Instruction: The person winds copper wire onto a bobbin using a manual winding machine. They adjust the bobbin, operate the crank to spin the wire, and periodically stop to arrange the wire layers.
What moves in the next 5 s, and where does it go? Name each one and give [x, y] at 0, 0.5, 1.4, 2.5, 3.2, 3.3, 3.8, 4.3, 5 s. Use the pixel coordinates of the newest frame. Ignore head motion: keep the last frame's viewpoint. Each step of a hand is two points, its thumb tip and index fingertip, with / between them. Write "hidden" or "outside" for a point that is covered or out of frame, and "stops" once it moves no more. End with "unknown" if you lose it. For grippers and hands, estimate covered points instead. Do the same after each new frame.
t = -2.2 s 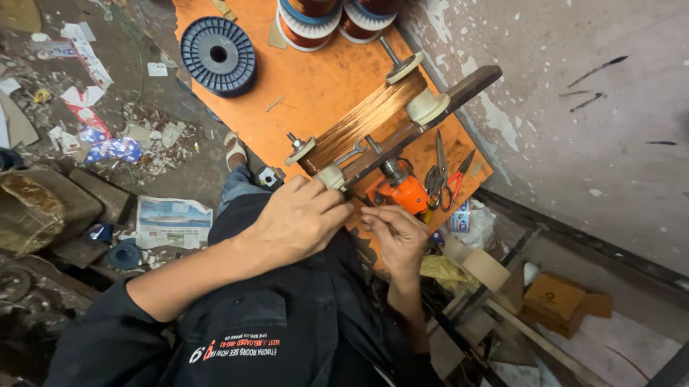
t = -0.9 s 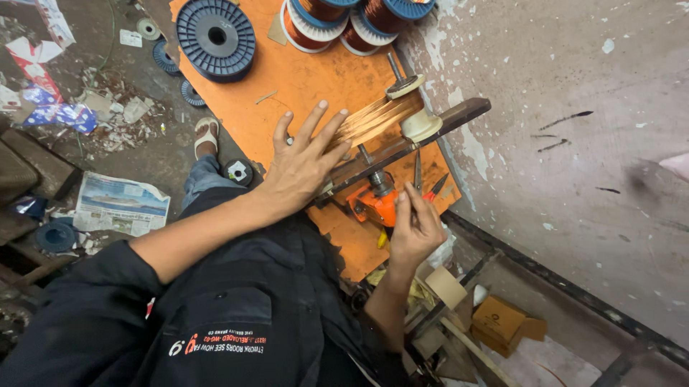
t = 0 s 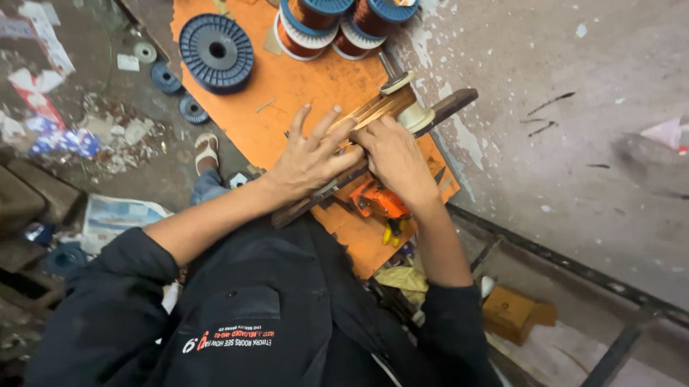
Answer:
wooden winding bobbin with copper coil: [371, 131] [379, 130] [372, 124] [370, 126] [360, 125] [360, 125] [355, 113] [385, 117] [369, 120]
orange winding machine crank: hidden hidden [396, 219] [396, 219] [396, 219] [396, 219] [381, 208] [385, 204] [383, 216]
left hand: [347, 158]/[353, 149] [351, 137]/[359, 130] [363, 131]/[369, 127] [349, 134]/[361, 127] [304, 49]/[305, 47] [287, 43]/[293, 49] [260, 197]/[266, 193] [247, 214]/[253, 210] [251, 193]/[259, 191]
right hand: [368, 148]/[355, 136] [366, 163]/[365, 152] [347, 148]/[354, 145] [355, 144]/[362, 142] [424, 187]/[422, 185] [428, 195]/[427, 193] [370, 216]/[387, 206] [372, 207]/[386, 209] [383, 220]/[385, 234]

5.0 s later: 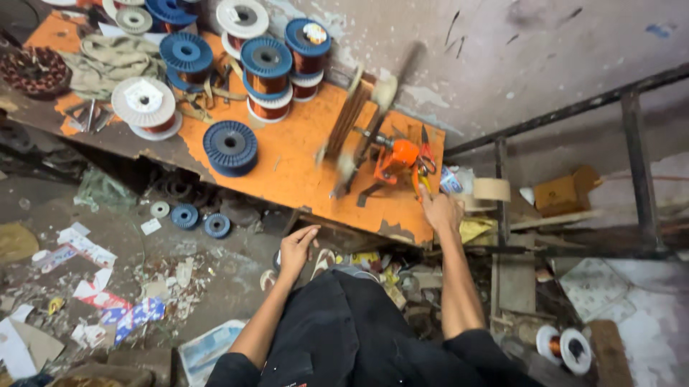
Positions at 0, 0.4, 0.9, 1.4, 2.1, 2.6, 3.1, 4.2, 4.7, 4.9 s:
wooden winding bobbin with copper coil: [363, 124] [363, 138] [358, 133] [368, 135] [360, 137] [361, 140] [369, 139] [365, 131] [365, 144] [367, 141]
orange winding machine crank: [419, 185] [441, 163] [428, 152] [441, 177] [416, 183] [442, 148] [439, 189] [434, 155] [448, 159] [437, 163]
left hand: [315, 230]/[319, 226] [320, 218]/[324, 216] [318, 221]/[323, 219] [328, 215]/[333, 214] stops
right hand: [421, 188]/[430, 200] [467, 138]/[461, 157] [425, 150]/[430, 144] [454, 172]/[456, 189] [416, 181]/[422, 193] [461, 124]/[463, 138] [452, 182]/[454, 196] [436, 142]/[435, 151] [472, 131]/[468, 147] [431, 154]/[433, 158]

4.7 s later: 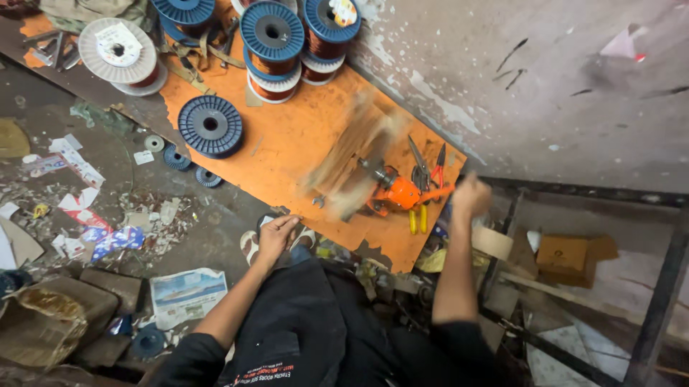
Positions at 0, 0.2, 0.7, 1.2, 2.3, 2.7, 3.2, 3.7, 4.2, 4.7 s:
orange winding machine crank: [439, 193] [426, 194] [440, 195] [426, 222] [402, 217] [442, 190] [426, 222] [401, 214] [444, 199] [403, 218]
right hand: [472, 171]/[465, 185] [424, 182]/[426, 185] [472, 174]/[463, 189] [449, 214]/[449, 235] [407, 214]/[411, 220] [465, 169]/[459, 184] [445, 236]/[439, 231] [403, 224]/[402, 225] [443, 217]/[455, 202] [398, 234]/[403, 225]

